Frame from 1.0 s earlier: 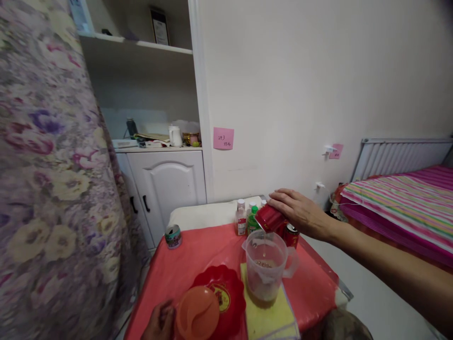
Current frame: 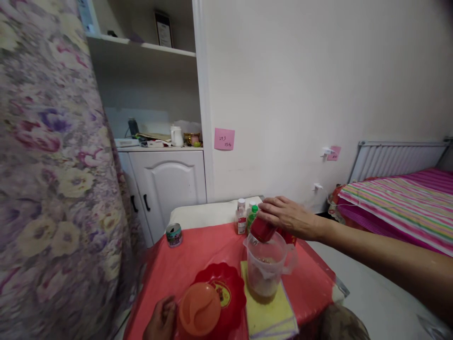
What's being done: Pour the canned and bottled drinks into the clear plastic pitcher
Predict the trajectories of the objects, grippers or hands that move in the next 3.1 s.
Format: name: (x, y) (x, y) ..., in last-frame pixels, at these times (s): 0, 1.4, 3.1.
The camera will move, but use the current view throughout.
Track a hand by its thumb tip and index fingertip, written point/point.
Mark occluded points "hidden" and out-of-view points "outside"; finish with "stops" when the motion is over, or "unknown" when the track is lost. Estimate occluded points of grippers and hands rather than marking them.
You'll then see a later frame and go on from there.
red drink can: (264, 227) (274, 233) (276, 236)
right hand: (272, 223)/(256, 215) (284, 237)/(265, 224) (285, 236)/(267, 225)

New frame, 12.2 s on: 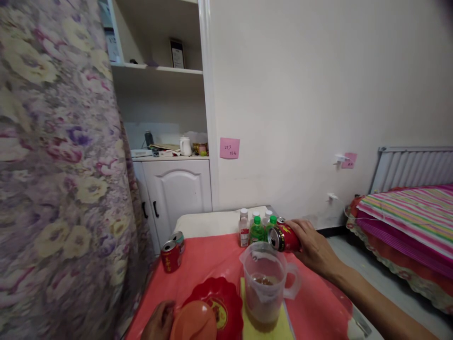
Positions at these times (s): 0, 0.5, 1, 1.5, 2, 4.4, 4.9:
red drink can: (285, 238) (283, 238) (282, 237) (281, 234) (280, 232) (278, 224) (278, 223)
right hand: (295, 244)/(284, 223) (298, 243)/(282, 222) (296, 241)/(280, 222) (293, 239)/(279, 220) (294, 237)/(278, 217) (289, 226)/(277, 210) (291, 225)/(277, 208)

